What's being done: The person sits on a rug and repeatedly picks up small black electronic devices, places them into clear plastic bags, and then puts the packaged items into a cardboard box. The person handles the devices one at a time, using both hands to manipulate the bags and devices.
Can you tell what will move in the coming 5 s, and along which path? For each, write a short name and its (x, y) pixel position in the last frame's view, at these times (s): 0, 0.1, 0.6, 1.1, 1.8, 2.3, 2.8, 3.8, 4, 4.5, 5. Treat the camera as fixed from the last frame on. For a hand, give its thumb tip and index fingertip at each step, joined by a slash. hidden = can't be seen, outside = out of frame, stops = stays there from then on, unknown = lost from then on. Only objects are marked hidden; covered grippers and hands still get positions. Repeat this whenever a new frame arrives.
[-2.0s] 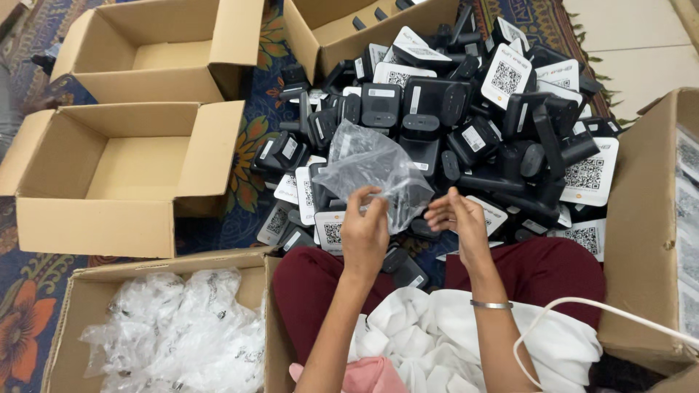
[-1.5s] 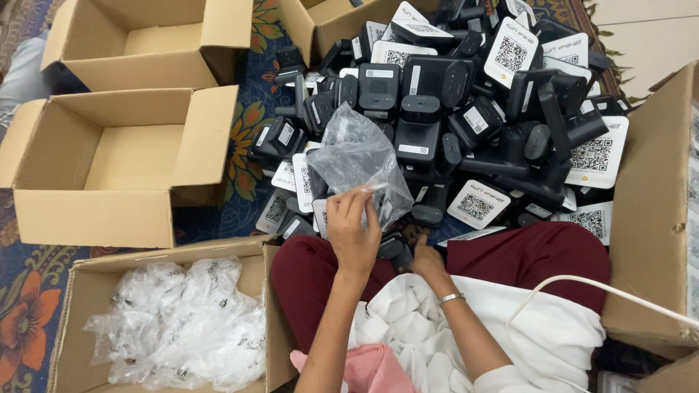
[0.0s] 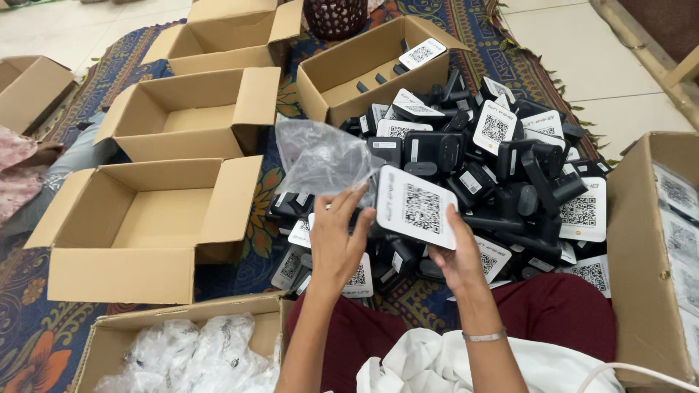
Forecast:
clear plastic bag: (322, 159) (340, 176) (387, 223) (353, 221) (377, 206) (353, 193) (357, 204) (366, 219) (366, 215) (363, 180) outside
black device with white QR code face: (416, 207) (433, 206) (439, 215) (416, 218) (372, 226) (349, 216) (355, 217) (366, 222) (367, 219) (366, 180) outside
left hand: (377, 212)/(362, 182) (355, 195)/(356, 182) (374, 215)/(387, 187) (386, 243)/(403, 201) (360, 191)/(351, 161) (333, 200)/(333, 168) (348, 175)/(353, 159) (373, 226)/(367, 197) (372, 221)/(364, 196) (351, 177)/(346, 181) (666, 210)/(646, 184)
right hand: (454, 208)/(431, 212) (474, 213)/(451, 211) (486, 209)/(458, 197) (458, 207)/(440, 220) (391, 196)/(389, 193) (388, 176)/(395, 172) (376, 171)/(371, 169) (371, 196)/(373, 183) (373, 186)/(381, 180) (441, 155)/(439, 179) outside/(655, 158)

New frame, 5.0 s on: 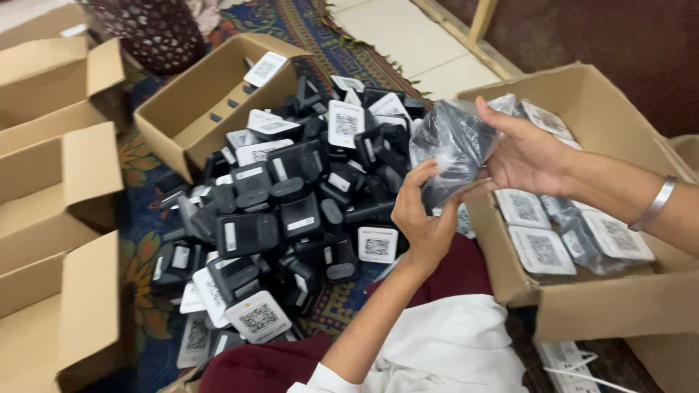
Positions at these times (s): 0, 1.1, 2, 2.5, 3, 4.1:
clear plastic bag: (453, 147) (503, 123) (497, 114) (489, 127) stops
black device with white QR code face: (455, 145) (501, 123) (496, 116) (490, 130) stops
left hand: (457, 184)/(434, 168) (504, 120)/(508, 128) (498, 144)/(501, 131) (348, 179)/(342, 167) (107, 361)/(97, 357) outside
right hand: (480, 103)/(441, 140) (540, 128)/(523, 91) (506, 140)/(506, 88) (367, 187)/(348, 156) (149, 354)/(124, 344) outside/(102, 389)

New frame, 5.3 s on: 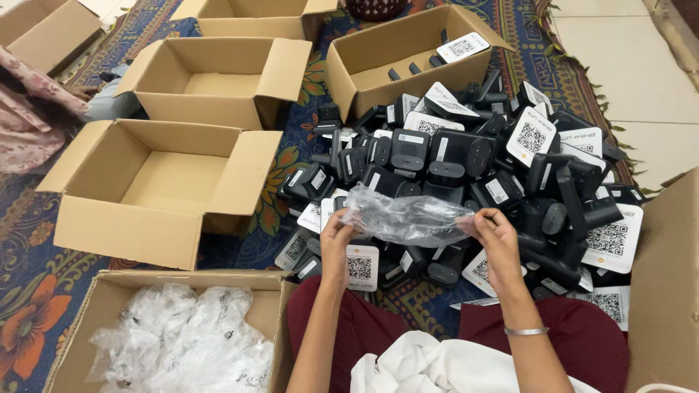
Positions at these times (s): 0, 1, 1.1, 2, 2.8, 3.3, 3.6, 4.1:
clear plastic bag: (406, 218) (421, 237) (426, 236) (440, 214) (399, 198) (345, 203) (338, 204) (386, 213)
black device with white QR code face: (359, 267) (359, 267) (359, 267) (359, 267) (359, 267) (356, 263) (367, 264) (471, 206)
left hand: (350, 223)/(354, 208) (363, 210)/(368, 214) (362, 206)/(369, 213) (430, 214)/(408, 193) (363, 208)/(373, 207) (318, 210)/(328, 189) (316, 210)/(324, 189) (368, 210)/(381, 182)
right hand: (477, 216)/(474, 215) (476, 236)/(467, 201) (479, 231)/(470, 197) (515, 232)/(488, 189) (433, 248)/(429, 253) (356, 265)/(362, 237) (371, 247)/(375, 237) (513, 193)/(487, 188)

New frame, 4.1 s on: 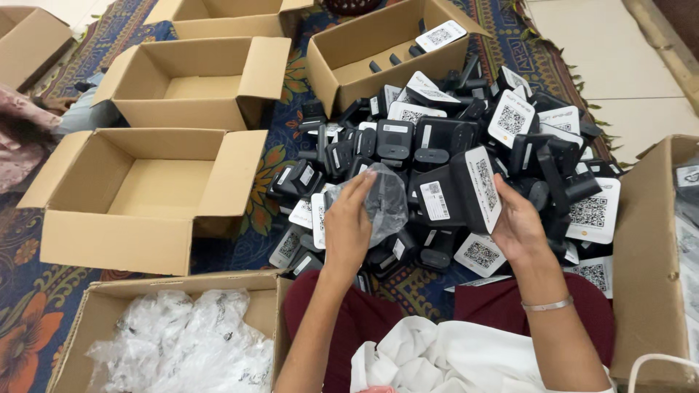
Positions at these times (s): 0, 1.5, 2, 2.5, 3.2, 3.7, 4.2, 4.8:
clear plastic bag: (377, 203) (392, 200) (406, 178) (436, 175) (440, 188) (439, 194) (514, 154) outside
black device with white QR code face: (461, 192) (390, 208) (394, 198) (440, 200) (447, 201) (446, 199) (540, 154) outside
left hand: (359, 201)/(370, 173) (421, 197)/(425, 149) (409, 162)/(401, 129) (422, 137)/(412, 121) (440, 188)/(428, 172) (437, 184)/(422, 171) (464, 146)/(443, 130) outside
right hand: (500, 177)/(475, 174) (423, 200)/(415, 183) (421, 201)/(419, 162) (452, 150)/(443, 149) (444, 152)/(453, 137) (442, 199)/(448, 167) (556, 139)/(543, 142) outside

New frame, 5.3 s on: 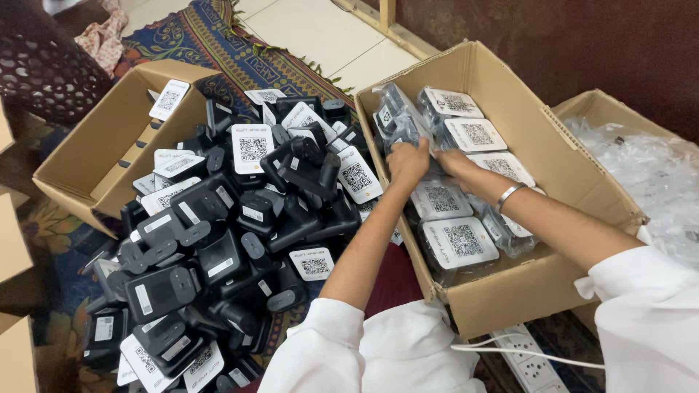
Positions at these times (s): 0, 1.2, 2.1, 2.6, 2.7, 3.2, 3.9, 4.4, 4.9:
clear plastic bag: (428, 162) hidden hidden hidden hidden hidden hidden hidden (355, 218)
black device with white QR code face: (428, 162) hidden hidden hidden hidden hidden hidden hidden (359, 215)
clear plastic bag: hidden hidden outside outside outside (130, 351) (175, 343) (185, 347) (178, 348)
left hand: (427, 138)/(400, 151) outside outside outside outside outside/(59, 386) (136, 385)/(109, 368) outside/(120, 380) (87, 382)/(93, 378)
right hand: (435, 151)/(431, 161) outside/(66, 390) outside outside outside (201, 311)/(208, 313) (243, 284)/(229, 298) (216, 308)/(207, 277) (216, 313)/(201, 272)

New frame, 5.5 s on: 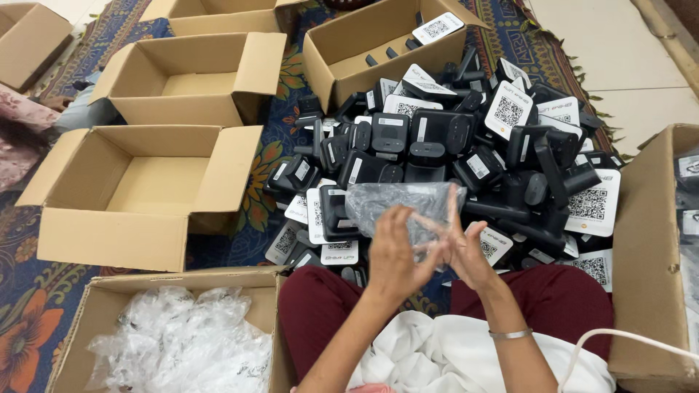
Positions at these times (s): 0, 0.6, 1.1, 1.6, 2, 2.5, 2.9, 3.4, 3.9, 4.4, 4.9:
clear plastic bag: (402, 210) (329, 185) (288, 193) (312, 216) (325, 218) (363, 206) (418, 272) (436, 285) (410, 245) (425, 230) (406, 247)
black device with white QR code face: (352, 277) (352, 277) (347, 269) (343, 270) (388, 283) (440, 219) (419, 227) (437, 231) (519, 187) (511, 202) (457, 229)
left hand: (439, 244)/(408, 209) (293, 195)/(300, 181) (260, 210)/(254, 187) (286, 223)/(284, 201) (304, 223)/(303, 199) (429, 230)/(394, 201) (375, 207)/(390, 205) (385, 202)/(409, 220) (383, 180)/(398, 187) (402, 195)/(420, 168) (401, 214)/(417, 174)
right hand: (488, 224)/(455, 189) (440, 213)/(428, 213) (357, 270)/(341, 261) (358, 284)/(359, 280) (403, 300)/(398, 274) (458, 194)/(458, 207) (438, 264)/(427, 218) (472, 270)/(452, 225) (585, 187)/(538, 183) (555, 176)/(514, 173) (493, 188)/(470, 203)

